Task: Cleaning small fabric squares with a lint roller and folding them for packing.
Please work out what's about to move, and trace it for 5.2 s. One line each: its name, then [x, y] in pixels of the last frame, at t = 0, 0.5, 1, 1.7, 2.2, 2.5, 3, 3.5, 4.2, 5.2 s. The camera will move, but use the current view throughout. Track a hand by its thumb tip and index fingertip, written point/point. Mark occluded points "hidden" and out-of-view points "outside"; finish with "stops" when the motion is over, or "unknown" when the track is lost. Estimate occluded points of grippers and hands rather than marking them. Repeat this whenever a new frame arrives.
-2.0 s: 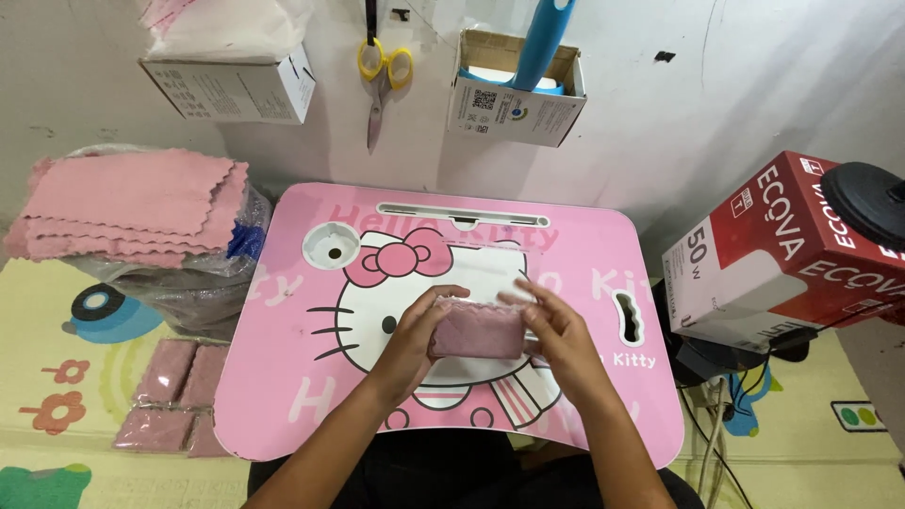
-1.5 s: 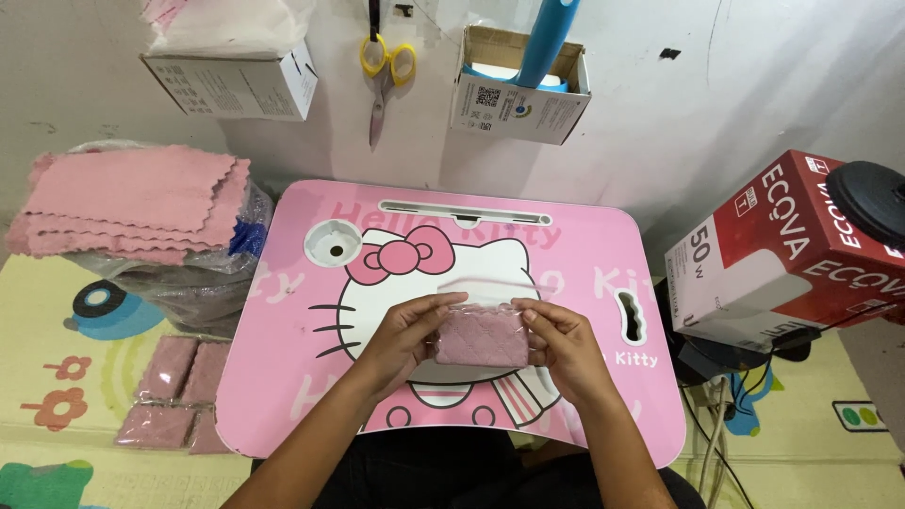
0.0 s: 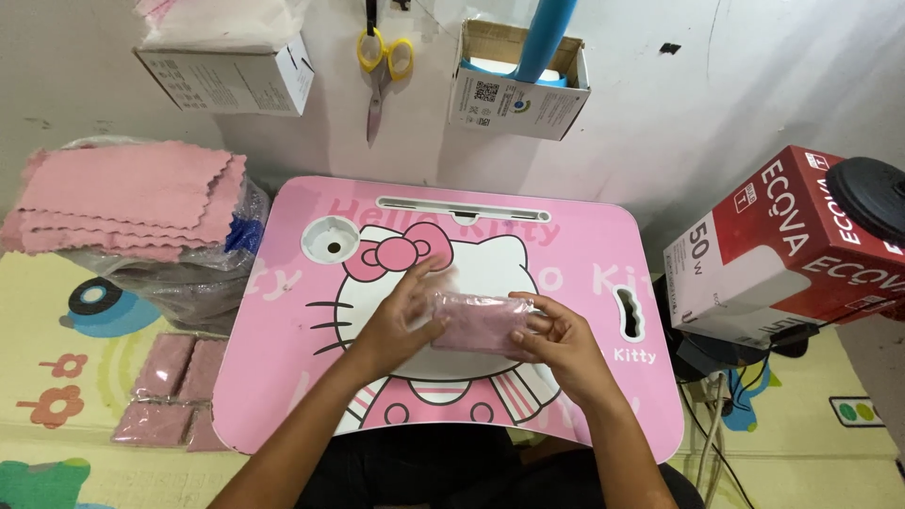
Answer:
pink cloth in clear plastic packet: [481, 324] [484, 305] [470, 318] [319, 367] [163, 419] [220, 411] [211, 410] [211, 410] [199, 428] [199, 428]
pink and gray scalloped cloth: [127, 184] [127, 184] [127, 184] [127, 184] [127, 184] [127, 184] [127, 184] [127, 184] [139, 177] [136, 144]
left hand: [448, 323]/[439, 256] [485, 322]/[472, 262] [457, 332]/[470, 313] [283, 388]/[285, 375] [150, 459]/[148, 451] [231, 417]/[229, 419] [236, 394]/[234, 400] [239, 393]/[228, 392] [200, 231]/[176, 207] outside
right hand: [516, 336]/[515, 294] [522, 308]/[523, 274] [497, 338]/[500, 306] [360, 361]/[365, 309] [382, 348]/[385, 316] [387, 344]/[389, 316] [388, 342]/[390, 313] [388, 344]/[390, 314] [257, 231]/[252, 209] [153, 112]/[138, 99]

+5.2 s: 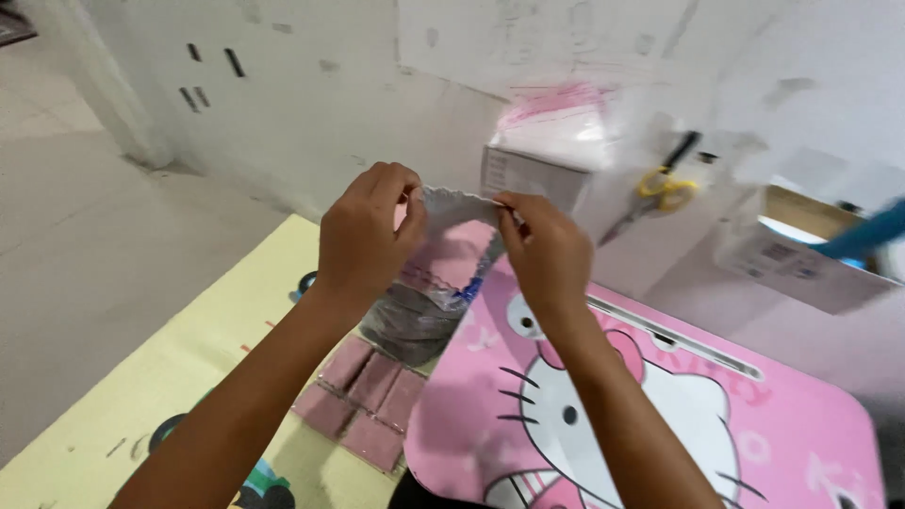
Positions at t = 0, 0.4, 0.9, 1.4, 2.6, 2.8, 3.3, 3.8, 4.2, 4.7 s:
pink and gray scalloped cloth: [455, 219] [635, 396] [634, 469] [650, 477] [639, 471] [637, 466] [624, 460] stops
blue lint roller: [841, 246] [841, 246] [841, 246] [841, 246] outside outside [657, 468] [657, 481] outside [687, 419]
left hand: [413, 191]/[413, 192] [602, 339]/[617, 341] [634, 423]/[640, 394] [627, 468]/[638, 415] [610, 428]/[619, 396] [612, 426]/[619, 395] [597, 399]/[614, 371] [601, 406]/[618, 380] [604, 416]/[615, 390] [605, 417]/[616, 390]
right hand: [502, 211]/[499, 201] [768, 394]/[754, 377] [699, 430]/[693, 414] [762, 343]/[742, 326] outside outside outside/[666, 479] outside/[667, 496] outside [691, 439]/[679, 419]

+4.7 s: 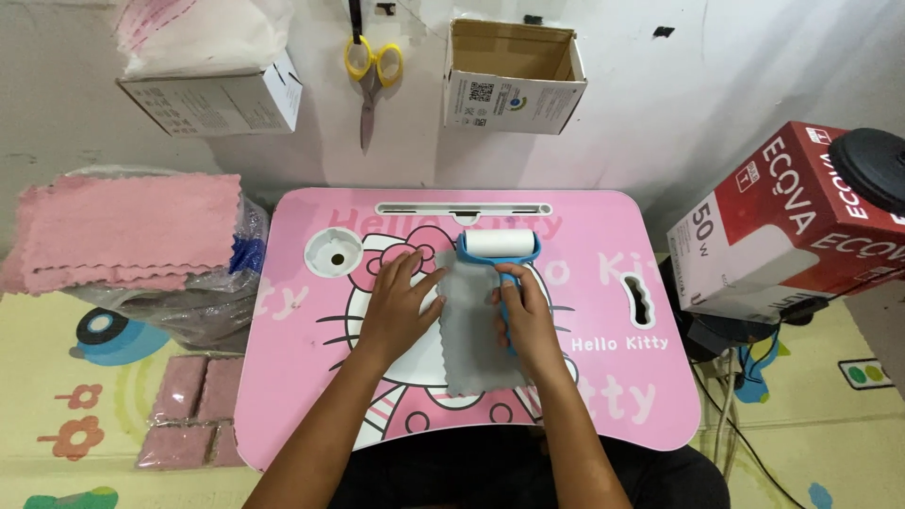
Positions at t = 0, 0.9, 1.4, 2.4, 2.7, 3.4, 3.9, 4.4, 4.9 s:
blue lint roller: [503, 264] [496, 348] [532, 399] [492, 313] [534, 411] [503, 260] [543, 409] [469, 263] [539, 365]
left hand: [442, 297]/[443, 268] [437, 293]/[441, 268] [442, 294]/[443, 267] [434, 284]/[436, 252] [446, 295]/[444, 262] [446, 293]/[446, 265] [444, 295]/[443, 262] [415, 268]/[409, 232] [448, 294]/[445, 265]
right hand: [506, 281]/[495, 268] [520, 371]/[497, 364] [556, 430]/[538, 416] [504, 338]/[488, 329] [548, 452]/[535, 430] [507, 279]/[496, 266] [564, 442]/[548, 425] [484, 280]/[468, 269] [570, 390]/[549, 384]

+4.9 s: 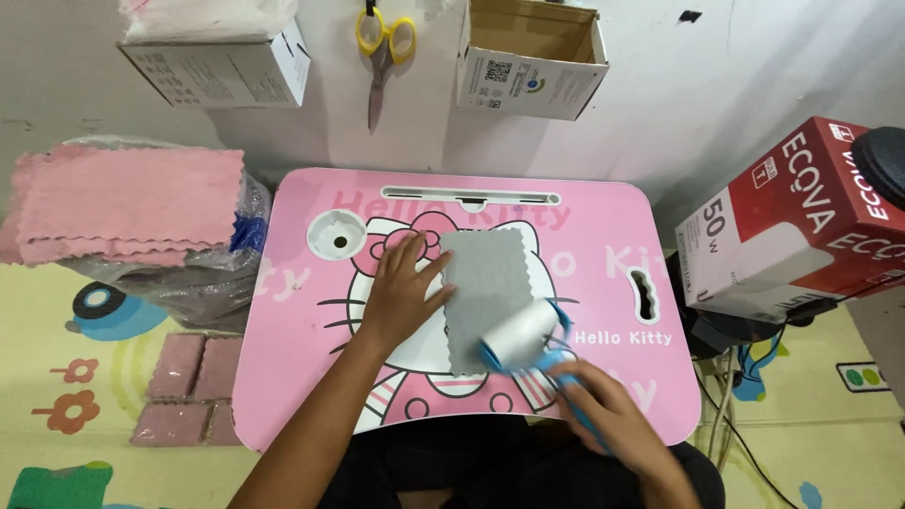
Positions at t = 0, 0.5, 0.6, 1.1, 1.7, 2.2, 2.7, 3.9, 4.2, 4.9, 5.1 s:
blue lint roller: [540, 359] [518, 344] [493, 341] [576, 387] [478, 255] [531, 366] [515, 285] [694, 241] [634, 10] outside outside
left hand: [452, 284]/[450, 254] [452, 282]/[455, 254] [449, 280]/[453, 255] [455, 290]/[453, 253] [422, 263]/[427, 230] [452, 291]/[453, 260] stops
right hand: [571, 386]/[551, 379] [550, 348]/[536, 356] [523, 342]/[509, 348] [606, 403]/[585, 407] [494, 274]/[480, 265] [554, 402]/[538, 386] [528, 309]/[513, 298] [704, 319]/[769, 260] [692, 24]/outside outside outside

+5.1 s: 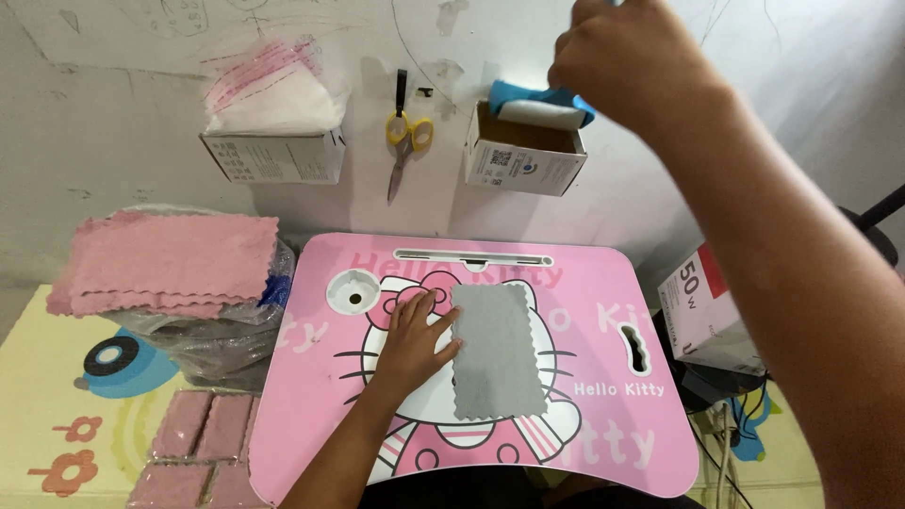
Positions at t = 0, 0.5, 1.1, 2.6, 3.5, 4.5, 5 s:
pink and gray scalloped cloth: [496, 351] [499, 348] [501, 348] [493, 344] [501, 367] stops
blue lint roller: [552, 99] [544, 102] [555, 106] [548, 135] stops
left hand: [459, 341]/[456, 309] [462, 340]/[460, 307] [462, 334]/[460, 302] [458, 285]/[464, 272] [462, 397]/[469, 390] [446, 399]/[458, 384] [448, 350]/[467, 326]
right hand: [596, 60]/[566, 73] [573, 66]/[571, 76] [551, 136]/[524, 135] [531, 295]/[524, 273] [548, 397]/[545, 391] [554, 420]/[531, 406] [499, 440]/[482, 416]

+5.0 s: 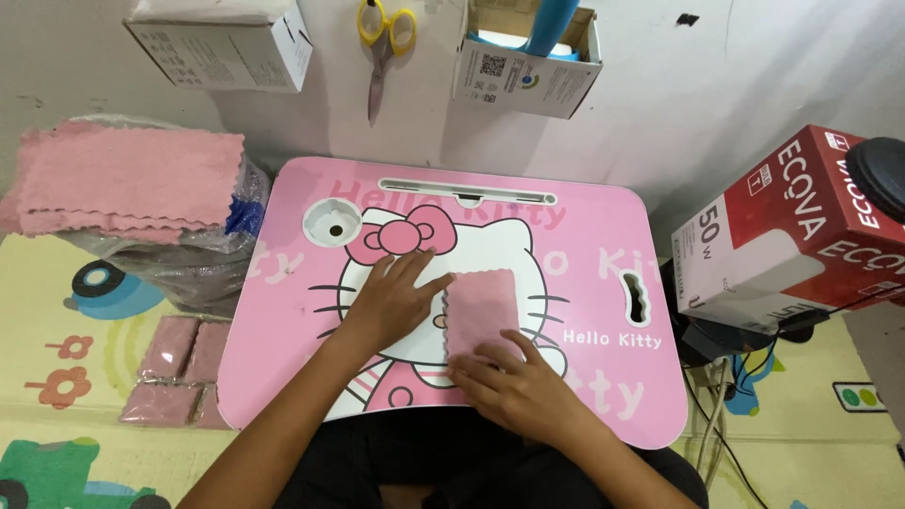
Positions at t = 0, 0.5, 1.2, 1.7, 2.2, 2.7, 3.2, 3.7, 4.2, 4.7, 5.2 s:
blue lint roller: [539, 44] [539, 44] outside [579, 375] [511, 375] [500, 302] [532, 382] [486, 312] [520, 384] [510, 311] [530, 369]
left hand: [426, 295]/[448, 271] [452, 332]/[450, 274] [442, 336]/[439, 276] [442, 331]/[441, 271] [441, 327]/[443, 270] [443, 327]/[443, 269] [442, 328]/[442, 271] [424, 291]/[441, 263] [441, 331]/[447, 276] stops
right hand: [468, 393]/[452, 367] [557, 59]/[510, 30] outside [621, 424]/[611, 372] [520, 422]/[524, 390] [508, 337]/[504, 308] [561, 420]/[549, 389] [520, 335]/[498, 314] [528, 440]/[530, 399] [517, 352]/[517, 321] [553, 403]/[542, 378]

